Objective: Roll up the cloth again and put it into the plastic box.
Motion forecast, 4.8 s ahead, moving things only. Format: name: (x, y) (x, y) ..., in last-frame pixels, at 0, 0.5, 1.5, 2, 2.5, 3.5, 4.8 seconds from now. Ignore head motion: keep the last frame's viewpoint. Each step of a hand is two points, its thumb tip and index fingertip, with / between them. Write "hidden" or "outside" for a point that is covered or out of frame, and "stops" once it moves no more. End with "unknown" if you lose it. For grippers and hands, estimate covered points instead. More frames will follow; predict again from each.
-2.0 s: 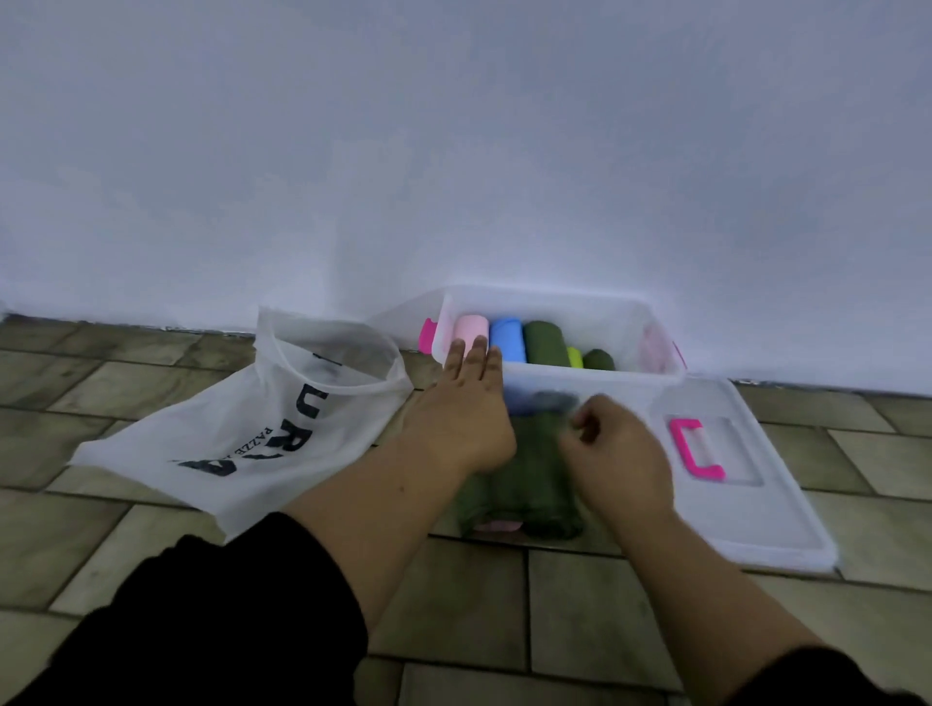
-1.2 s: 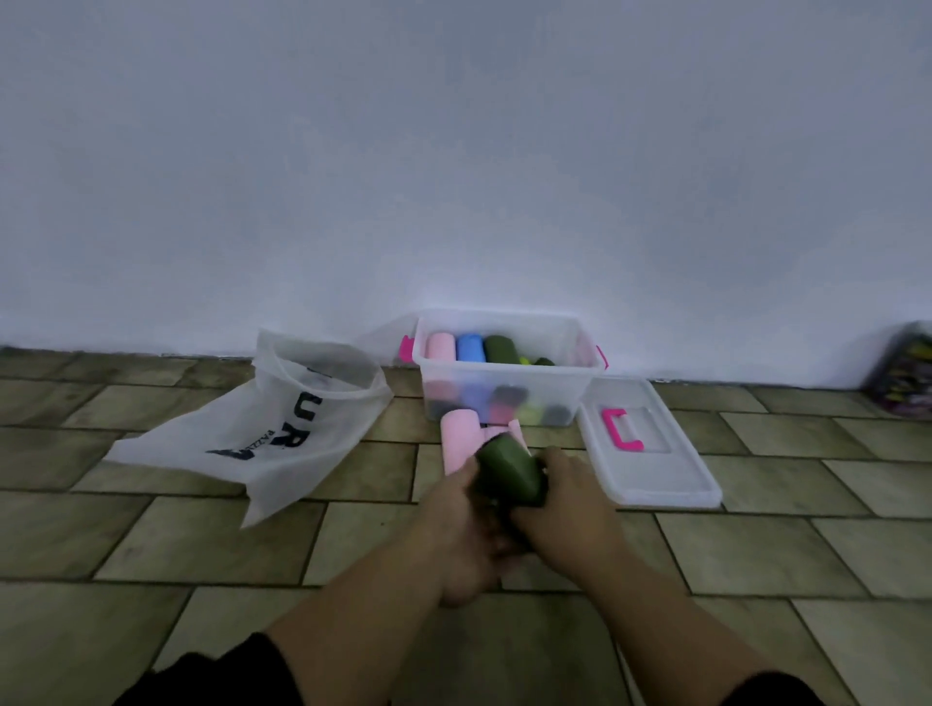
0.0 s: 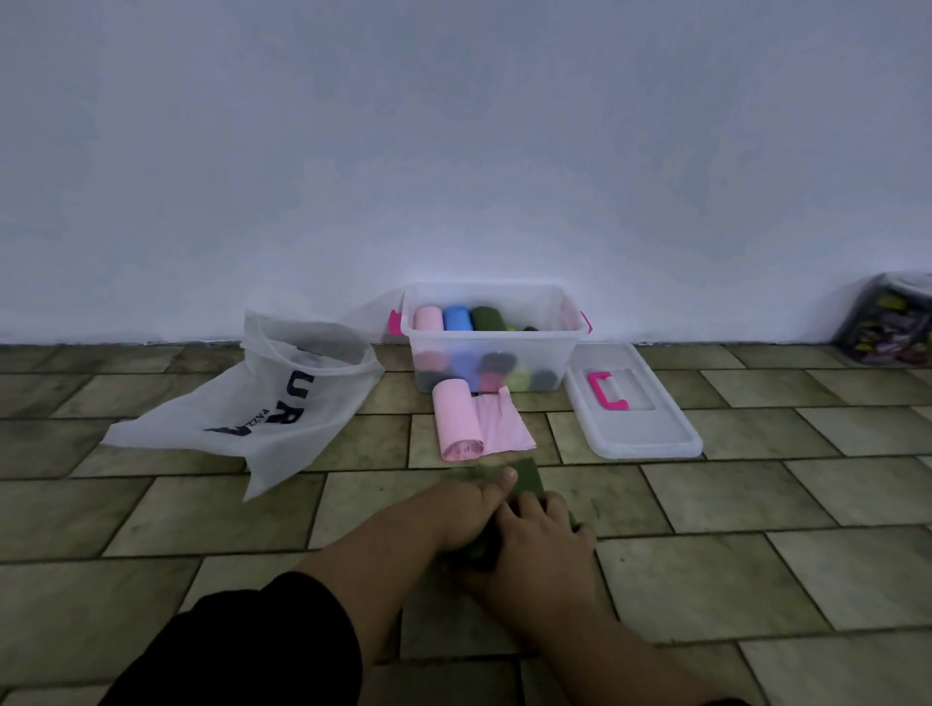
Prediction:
dark green cloth roll: (488, 527) (503, 518) (504, 499) (487, 537) (528, 409) (514, 320) (517, 320)
pink cloth roll: (460, 418) (460, 418) (460, 418) (460, 418) (460, 418) (460, 418) (485, 474)
left hand: (514, 466)/(500, 502) (502, 502)/(501, 472) (488, 475)/(479, 453) (490, 491)/(446, 460) (489, 350)/(460, 329) (481, 367)/(454, 316) (488, 448)/(481, 450)
right hand: (452, 563)/(483, 492) (502, 546)/(507, 506) (521, 502)/(511, 466) (496, 552)/(502, 524) (538, 410)/(533, 398) (522, 336)/(538, 331) (501, 486)/(498, 452)

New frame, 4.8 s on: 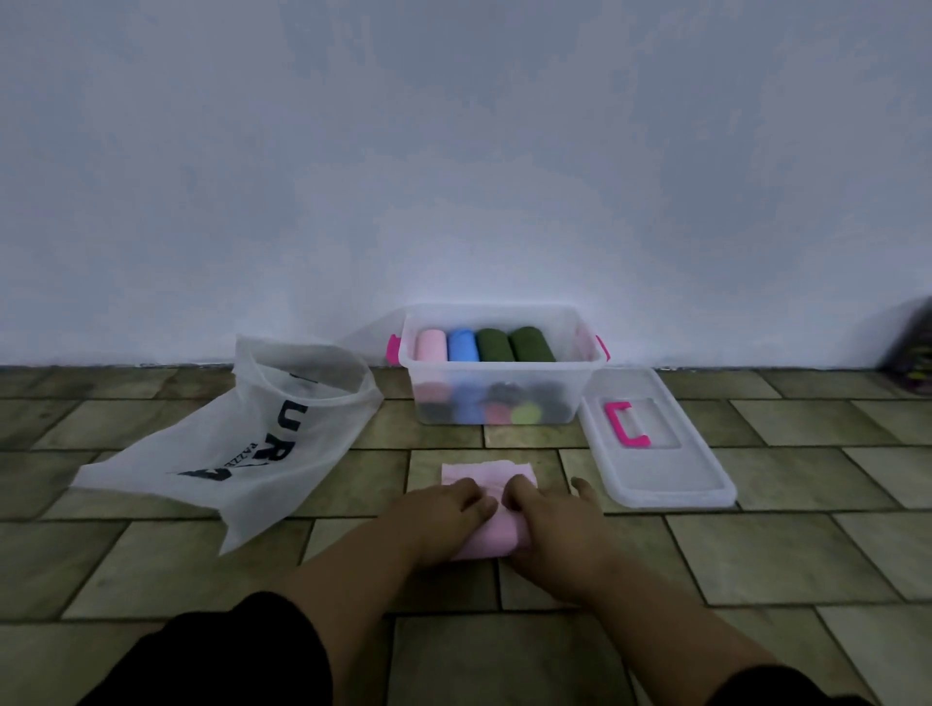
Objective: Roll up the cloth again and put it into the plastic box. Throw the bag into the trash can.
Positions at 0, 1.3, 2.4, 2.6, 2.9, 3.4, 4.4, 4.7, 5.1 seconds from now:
pink cloth roll: (489, 521) (483, 543) (547, 335) (548, 335) (547, 340) (560, 341) stops
white bag with black lettering: (258, 440) (258, 440) (258, 440) (258, 440) (258, 440) (258, 440) (391, 526) (496, 500) (592, 539)
left hand: (492, 497)/(486, 494) (477, 492)/(439, 457) (527, 393)/(497, 342) (528, 395)/(496, 342) (527, 396)/(495, 342) (466, 398)/(439, 344) (294, 496)/(195, 485) (504, 503)/(427, 453) (595, 534)/(534, 446)
right hand: (507, 542)/(504, 502) (483, 535)/(481, 536) (560, 348)/(555, 355) (562, 353)/(560, 358) (555, 356)/(551, 360) (541, 345)/(537, 318) (529, 542)/(520, 507) (525, 615)/(503, 549) (630, 663)/(603, 600)

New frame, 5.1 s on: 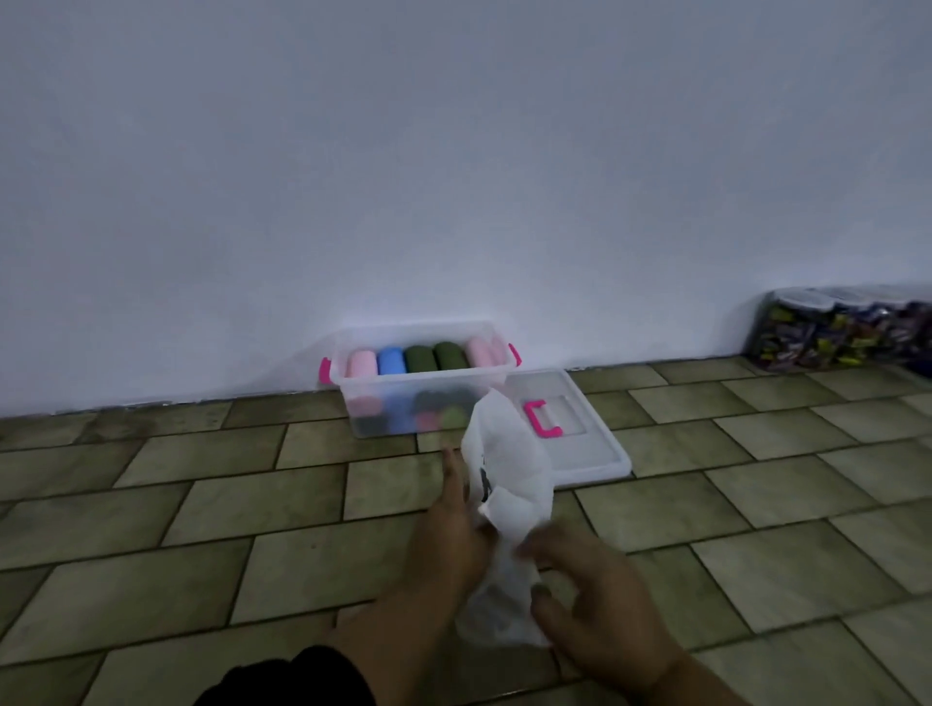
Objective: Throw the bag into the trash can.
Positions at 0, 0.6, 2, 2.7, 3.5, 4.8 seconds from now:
white bag with black lettering: (505, 509) (530, 567) outside outside outside hidden
left hand: (509, 506)/(453, 438) (528, 541)/(516, 459) outside outside outside outside
right hand: (531, 595)/(507, 549) (521, 562)/(527, 484) outside outside outside outside

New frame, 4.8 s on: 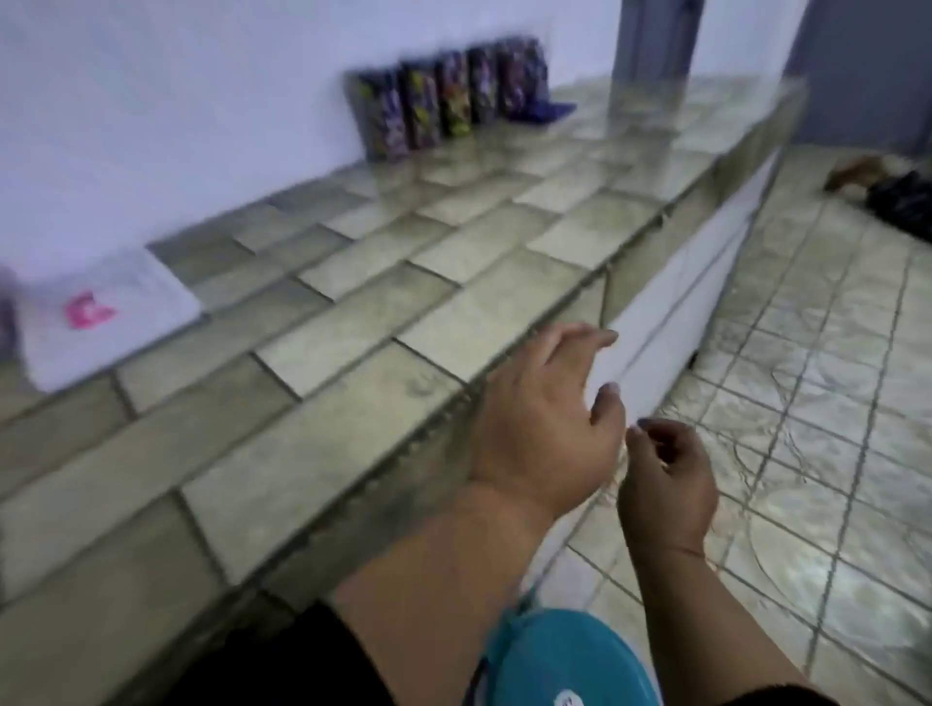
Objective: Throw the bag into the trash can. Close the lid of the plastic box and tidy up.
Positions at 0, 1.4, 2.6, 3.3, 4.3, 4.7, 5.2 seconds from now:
clear box lid with pink handle: (105, 313) outside outside outside outside outside outside
left hand: (610, 383)/(612, 333) (67, 427)/(68, 352) outside outside outside outside outside
right hand: (637, 427)/(634, 426) (110, 307)/(165, 279) outside outside outside outside outside

